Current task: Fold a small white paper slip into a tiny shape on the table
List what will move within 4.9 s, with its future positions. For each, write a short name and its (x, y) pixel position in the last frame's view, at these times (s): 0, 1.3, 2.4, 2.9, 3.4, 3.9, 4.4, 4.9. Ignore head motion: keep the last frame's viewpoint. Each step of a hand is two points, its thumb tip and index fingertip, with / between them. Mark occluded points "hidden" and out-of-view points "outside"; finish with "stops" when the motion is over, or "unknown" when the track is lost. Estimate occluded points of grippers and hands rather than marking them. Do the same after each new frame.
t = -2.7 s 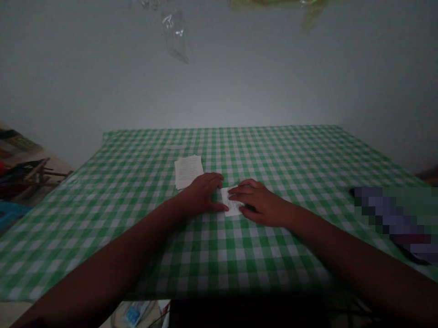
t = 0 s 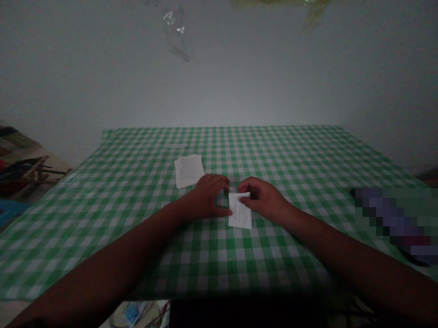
small folded white paper slip: (240, 210) (238, 214) (239, 213) (240, 211) (239, 212) (239, 213) (239, 213) (238, 222)
left hand: (231, 217)/(229, 194) (238, 202)/(235, 200) (241, 203)/(237, 205) (241, 204)/(239, 206) (241, 205)/(239, 206) (241, 205)/(239, 206) (241, 205)/(239, 207) (241, 202)/(238, 204)
right hand: (241, 200)/(239, 192) (241, 196)/(241, 198) (240, 197)/(241, 199) (240, 199)/(243, 199) (240, 198)/(243, 199) (239, 198)/(244, 199) (240, 198)/(244, 199) (235, 206)/(239, 206)

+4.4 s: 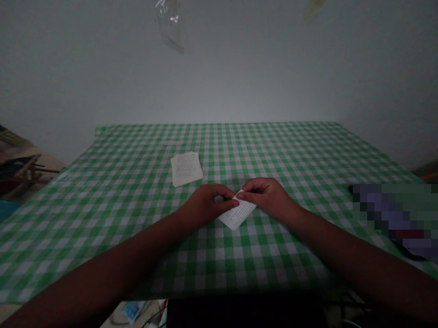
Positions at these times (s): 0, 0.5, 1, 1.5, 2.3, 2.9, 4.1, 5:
small folded white paper slip: (237, 210) (236, 220) (229, 208) (226, 207) (227, 204) (227, 205) (228, 204) (228, 199)
left hand: (239, 203)/(236, 205) (238, 199)/(236, 201) (225, 189)/(224, 194) (220, 191)/(219, 194) (220, 190)/(217, 194) (219, 190)/(217, 194) (217, 204)/(222, 194) (222, 209)/(221, 191)
right hand: (237, 196)/(241, 197) (232, 204)/(237, 203) (234, 202)/(232, 191) (231, 229)/(219, 218) (233, 223)/(221, 218) (232, 223)/(224, 219) (233, 225)/(224, 220) (239, 213)/(230, 210)

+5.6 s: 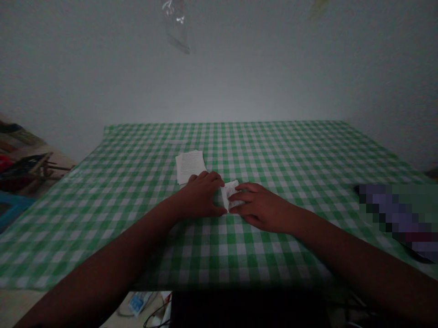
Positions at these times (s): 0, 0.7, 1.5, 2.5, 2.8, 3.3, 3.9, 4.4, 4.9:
left hand: (224, 212)/(225, 189) (225, 207)/(225, 189) (226, 210)/(226, 188) (225, 211)/(226, 189) (226, 209)/(226, 188) (228, 203)/(225, 188) (227, 205)/(225, 188) (229, 208)/(225, 188) (229, 208)/(225, 188)
right hand: (242, 216)/(231, 215) (241, 217)/(228, 215) (242, 202)/(233, 200) (243, 194)/(236, 191) (243, 195)/(237, 192) (241, 197)/(236, 192) (240, 206)/(233, 196) (239, 205)/(233, 196) (247, 207)/(233, 195)

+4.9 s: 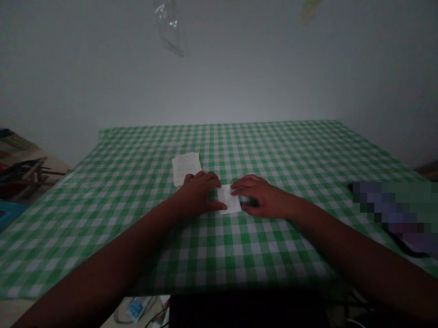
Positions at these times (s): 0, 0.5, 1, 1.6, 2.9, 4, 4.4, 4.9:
right hand: (244, 207)/(230, 196) (243, 209)/(230, 197) (243, 212)/(230, 197) (233, 200)/(231, 198) (240, 213)/(237, 214) (244, 208)/(240, 193) (240, 196)/(240, 193) (245, 220)/(240, 194)

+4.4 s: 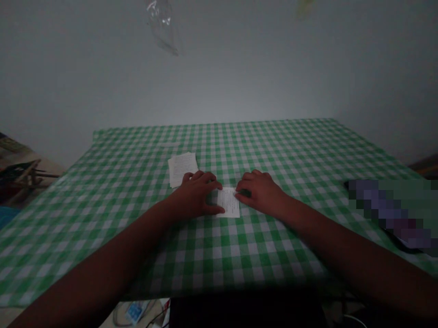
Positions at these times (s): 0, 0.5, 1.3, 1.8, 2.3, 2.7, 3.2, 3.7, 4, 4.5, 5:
left hand: (222, 212)/(223, 190) (223, 213)/(223, 190) (225, 211)/(223, 190) (225, 214)/(234, 206) (227, 217)/(234, 206) stops
right hand: (237, 196)/(238, 193) (243, 220)/(237, 194) (238, 198)/(237, 194) (241, 215)/(237, 196) (239, 195)/(239, 194) (239, 186)/(244, 189) (239, 213)/(248, 214) (238, 194)/(248, 200) (239, 190)/(246, 195) (240, 205)/(251, 211) (239, 200)/(248, 206)

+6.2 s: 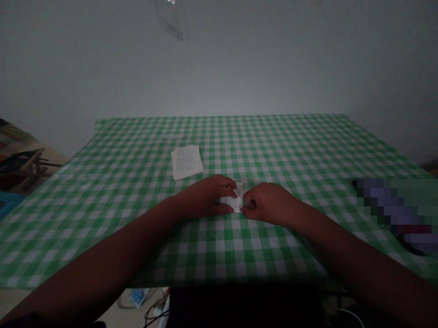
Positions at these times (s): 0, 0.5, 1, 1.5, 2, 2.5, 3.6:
right hand: (245, 210)/(255, 213) (247, 207)/(258, 213) (246, 201)/(246, 203) (244, 206)/(246, 211) (248, 200)/(247, 204) (244, 185)/(245, 188) (244, 194)/(246, 197)

